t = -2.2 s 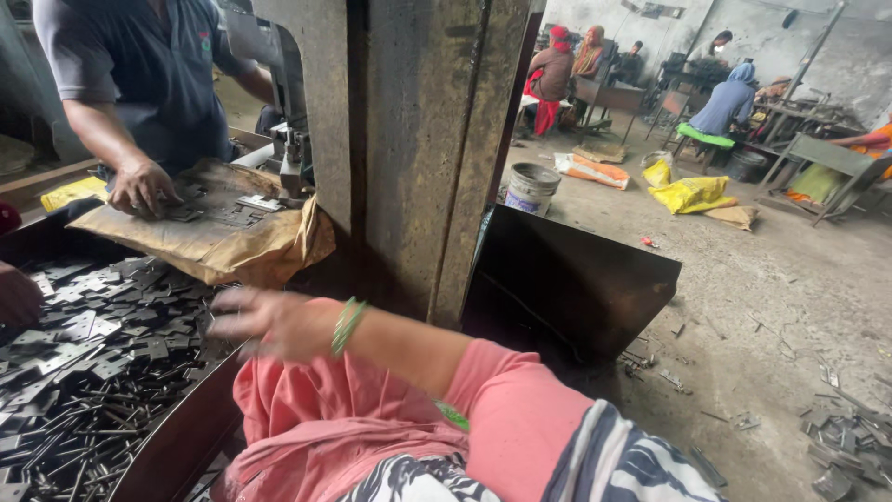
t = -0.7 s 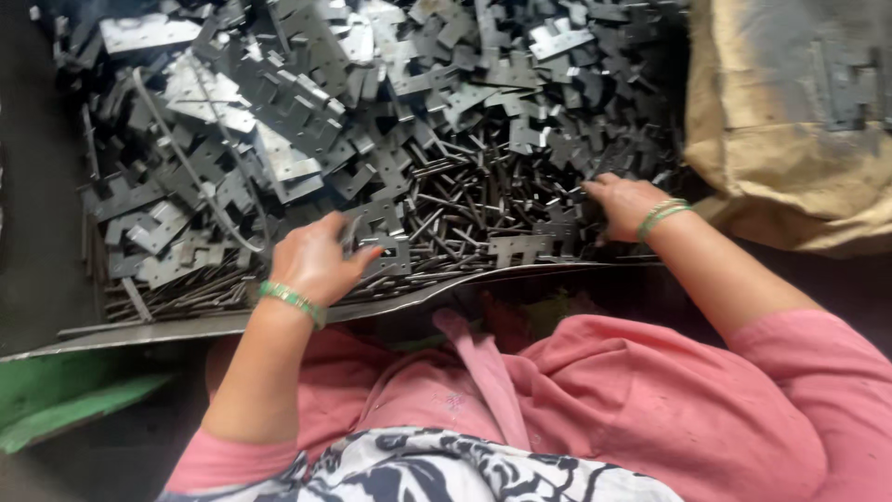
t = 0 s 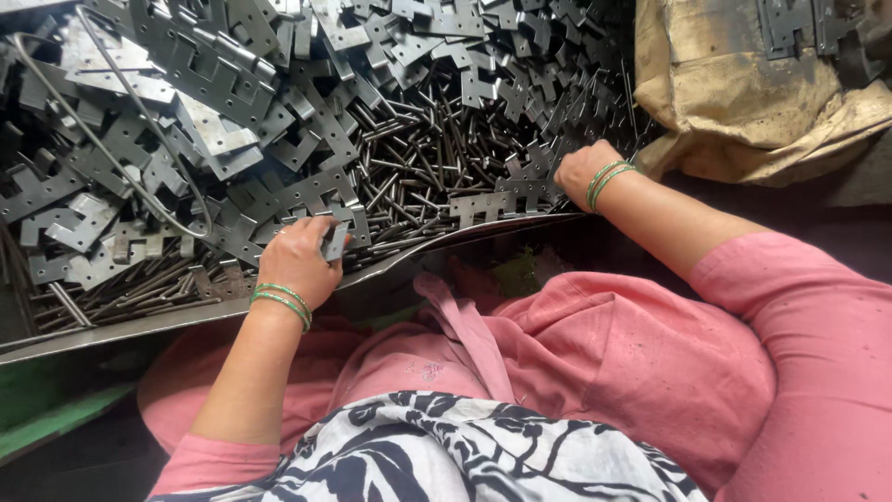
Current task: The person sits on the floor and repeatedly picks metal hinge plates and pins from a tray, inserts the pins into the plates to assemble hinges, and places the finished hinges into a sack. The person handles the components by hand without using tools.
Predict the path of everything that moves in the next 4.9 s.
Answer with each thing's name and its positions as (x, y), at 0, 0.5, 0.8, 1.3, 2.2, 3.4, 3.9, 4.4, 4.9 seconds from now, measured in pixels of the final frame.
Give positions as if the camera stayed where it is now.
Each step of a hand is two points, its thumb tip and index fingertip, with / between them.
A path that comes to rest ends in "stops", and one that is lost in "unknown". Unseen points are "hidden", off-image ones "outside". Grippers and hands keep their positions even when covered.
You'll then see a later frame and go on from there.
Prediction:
steel hinge plate: (336, 240) (334, 247) (344, 253) (364, 257) (308, 225) hidden hidden hidden hidden
steel hinge plate: hidden (539, 174) (527, 168) (479, 87) (447, 92) hidden hidden hidden hidden
steel hinge plate: hidden hidden hidden hidden hidden (246, 153) (237, 179) (199, 157) (364, 191)
steel hinge plate: hidden hidden hidden (391, 190) (391, 190) (391, 190) (361, 111) (400, 89) (462, 81)
left hand: (343, 244)/(332, 225) (344, 248)/(333, 232) (338, 266)/(341, 232) (351, 257)/(352, 246) (342, 215)/(338, 164) (286, 196)/(291, 180) (252, 181)/(251, 158) (236, 185)/(205, 112) (346, 197)/(352, 174)
right hand: (582, 188)/(572, 187) (573, 194)/(561, 193) (556, 173)/(544, 152) (479, 106)/(468, 89) (468, 121)/(449, 87) (458, 64)/(406, 15) (434, 143)/(392, 132) (437, 100)/(424, 83) (484, 60)/(482, 44)

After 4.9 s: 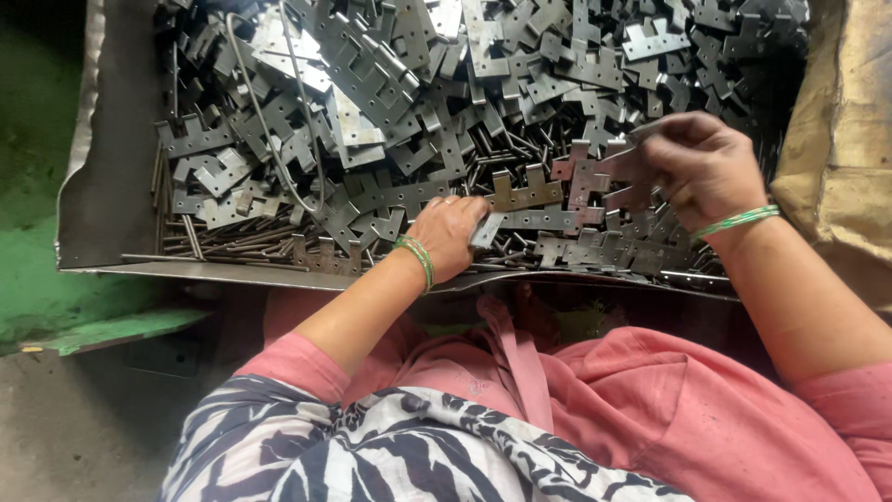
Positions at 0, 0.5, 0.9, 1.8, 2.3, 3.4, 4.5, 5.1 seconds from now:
steel hinge plate: (486, 230) (517, 231) (836, 99) hidden hidden hidden hidden hidden
steel hinge plate: (634, 165) (528, 235) (868, 101) hidden hidden hidden hidden hidden
steel hinge plate: hidden hidden hidden (419, 225) (354, 166) (364, 194) (663, 145) hidden
steel hinge plate: hidden hidden hidden (568, 163) (579, 179) (564, 218) (677, 151) hidden
steel hinge plate: hidden hidden hidden (511, 233) (511, 233) (511, 233) (545, 258) (535, 246)
left hand: (468, 231)/(481, 212) (512, 183)/(544, 187) (436, 239)/(433, 195) (405, 229)/(407, 215) (379, 188)/(387, 168) (349, 166)/(363, 161) (504, 257)/(486, 192) (489, 264)/(489, 241)
right hand: (653, 144)/(654, 128) (534, 251)/(514, 190) (838, 138)/(861, 75) (563, 217)/(548, 199) (604, 201)/(605, 182) (582, 240)/(568, 199) (709, 168)/(703, 131) (674, 165)/(647, 134)

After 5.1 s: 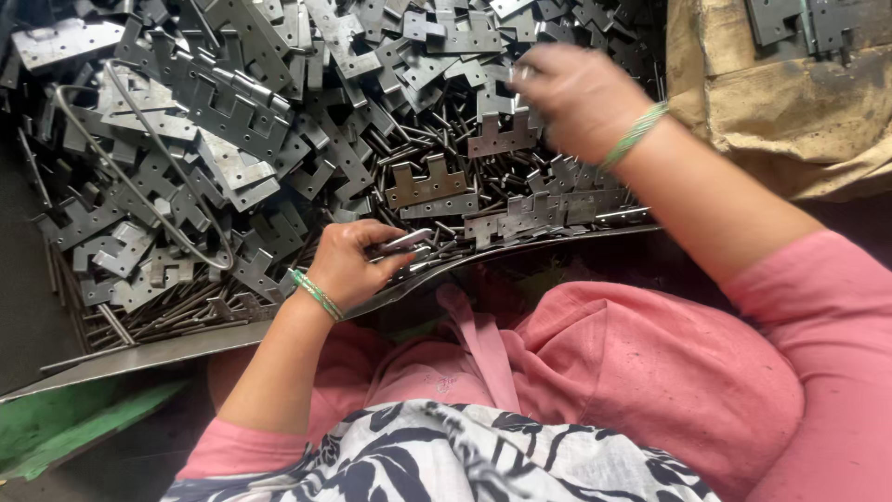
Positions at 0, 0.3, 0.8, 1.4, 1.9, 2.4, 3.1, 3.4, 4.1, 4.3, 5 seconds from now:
steel hinge plate: (401, 243) (238, 216) (386, 243) (348, 223) (460, 156) hidden hidden hidden hidden hidden hidden
steel hinge plate: (502, 137) (469, 135) (485, 134) (441, 149) (477, 145) hidden hidden hidden hidden hidden hidden
steel hinge plate: hidden hidden hidden hidden hidden hidden (260, 210) (273, 196) (276, 218) (249, 236) (403, 200)
brownish hinge plate: (426, 183) (426, 183) (426, 183) (426, 183) (426, 183) (426, 183) (426, 183) (426, 183) (393, 191) (408, 171) (402, 182)
left hand: (401, 258)/(395, 234) (214, 200)/(235, 184) (382, 232)/(388, 229) (364, 180)/(395, 165) (404, 217)/(376, 169) (282, 225)/(266, 207) (261, 224)/(246, 180) (307, 223)/(304, 187) (296, 201)/(304, 201) (243, 206)/(251, 192) (389, 235)/(362, 202)
right hand: (559, 100)/(520, 74) (499, 139)/(456, 113) (489, 129)/(470, 117) (452, 180)/(420, 147) (499, 154)/(459, 110) (829, 5)/(820, 3) (435, 185)/(414, 171) (434, 177)/(398, 153) (444, 185)/(418, 171) (439, 139)/(433, 109) (442, 194)/(410, 161)

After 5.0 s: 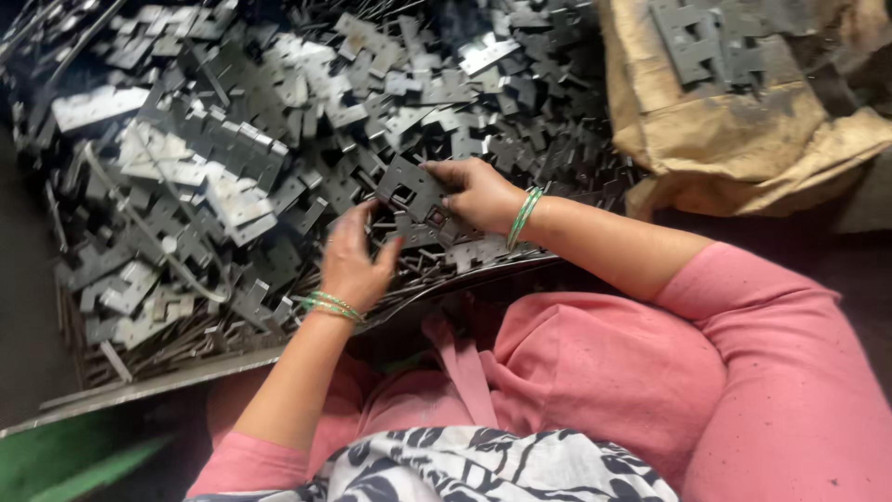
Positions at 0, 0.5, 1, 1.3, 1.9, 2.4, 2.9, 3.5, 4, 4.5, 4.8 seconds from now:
steel hinge plate: (410, 209) (696, 26) hidden hidden hidden hidden hidden hidden hidden hidden hidden
brownish hinge plate: (415, 188) (726, 21) hidden hidden hidden hidden hidden hidden hidden hidden hidden
steel hinge plate: hidden hidden (344, 214) (246, 178) (419, 219) (311, 188) (406, 180) (676, 48) hidden hidden hidden
steel hinge plate: (445, 218) (445, 218) (445, 218) (445, 218) (425, 153) (447, 93) (374, 145) (695, 35) hidden hidden hidden
steel hinge plate: hidden hidden hidden hidden hidden hidden hidden (305, 230) (413, 254) (334, 146) (417, 189)
steel hinge plate: hidden hidden hidden hidden hidden hidden hidden hidden hidden (493, 111) (523, 115)
left hand: (395, 242)/(370, 209) (379, 273)/(364, 223) (311, 202)/(308, 191) (252, 190)/(229, 136) (394, 229)/(398, 226) (328, 163)/(334, 152) (420, 192)/(391, 150) (316, 257)/(292, 218) (389, 248)/(383, 242) (370, 155)/(366, 142) (398, 189)/(399, 181)
right hand: (448, 206)/(418, 174) (707, 74)/(691, 20) (779, 36)/(772, 38) (473, 160)/(468, 144) (455, 176)/(448, 156) (486, 84)/(484, 68) (445, 192)/(411, 140) (721, 59)/(704, 60) (497, 148)/(454, 122) (496, 134)/(483, 115) (521, 133)/(516, 121)

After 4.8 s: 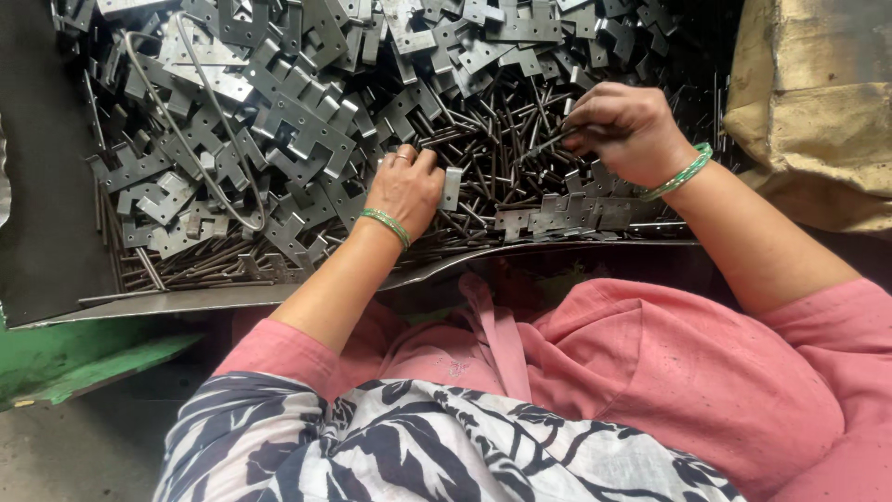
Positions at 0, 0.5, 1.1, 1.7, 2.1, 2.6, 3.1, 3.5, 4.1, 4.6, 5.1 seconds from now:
steel hinge plate: (450, 188) (344, 178) (456, 169) (809, 14) hidden hidden hidden hidden hidden hidden hidden
steel hinge plate: (574, 119) (553, 139) (472, 151) (819, 11) hidden hidden hidden hidden hidden hidden hidden
steel hinge plate: hidden hidden hidden (290, 132) (313, 136) (440, 197) (401, 193) (432, 218) (614, 73) hidden hidden
steel hinge plate: hidden hidden hidden hidden hidden (577, 87) (588, 108) (471, 156) (624, 63) hidden hidden
steel hinge plate: hidden hidden hidden hidden hidden hidden hidden hidden hidden (353, 152) (365, 218)
left hand: (431, 187)/(432, 178) (327, 146)/(344, 144) (466, 187)/(455, 160) (323, 171)/(322, 147) (286, 132)/(272, 118) (420, 197)/(427, 187) (389, 210)/(406, 183) (457, 218)/(457, 168) (373, 211)/(354, 153) (351, 173)/(361, 155) (336, 212)/(328, 196)
right hand: (570, 138)/(566, 125) (561, 119)/(559, 98) (508, 185)/(481, 134) (855, 43)/outside (571, 162)/(559, 100) (599, 119)/(578, 84) (616, 69)/(617, 39) (493, 176)/(467, 101) (640, 87)/(643, 32) (773, 45)/(771, 41) (567, 183)/(551, 163)

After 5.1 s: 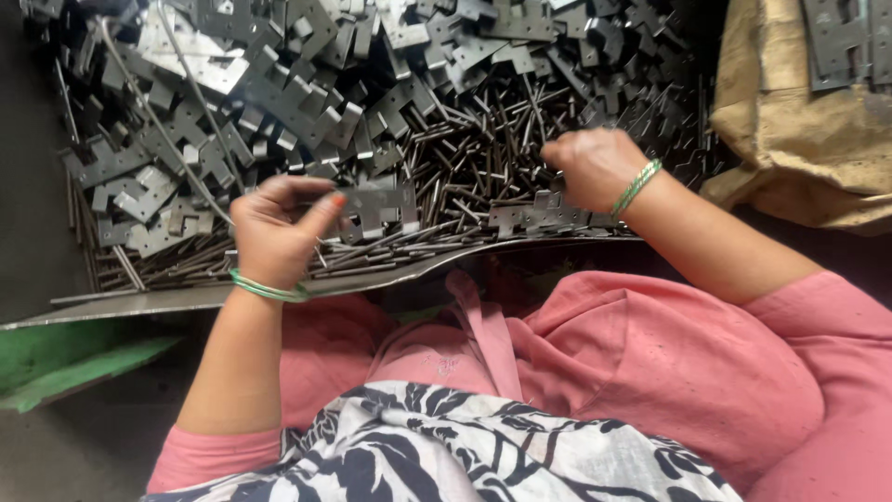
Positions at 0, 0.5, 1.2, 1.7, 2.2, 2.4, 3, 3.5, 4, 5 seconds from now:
steel hinge plate: (369, 206) (393, 166) (334, 155) (448, 185) (672, 36) (869, 16) hidden hidden hidden hidden
steel hinge plate: hidden (578, 176) (562, 182) (486, 210) (684, 27) (882, 15) hidden hidden hidden hidden
steel hinge plate: hidden hidden hidden hidden hidden hidden (338, 131) (460, 216) (398, 161) (811, 49)
steel hinge plate: hidden hidden hidden hidden hidden hidden (530, 222) (531, 186) (534, 122) (821, 51)
left hand: (339, 197)/(332, 180) (400, 194)/(402, 176) (353, 150)/(354, 140) (409, 146)/(447, 137) (385, 144)/(360, 104) (381, 150)/(365, 131) (378, 144)/(383, 137) (430, 236)/(440, 217) (420, 139)/(432, 119) (367, 221)/(357, 168)
right hand: (576, 188)/(562, 165) (588, 189)/(575, 180) (591, 178)/(568, 163) (476, 238)/(464, 201) (708, 53)/(718, 11) (889, 51)/outside (552, 212)/(535, 191) (554, 187)/(538, 148) (565, 148)/(552, 116) (857, 53)/(844, 62)

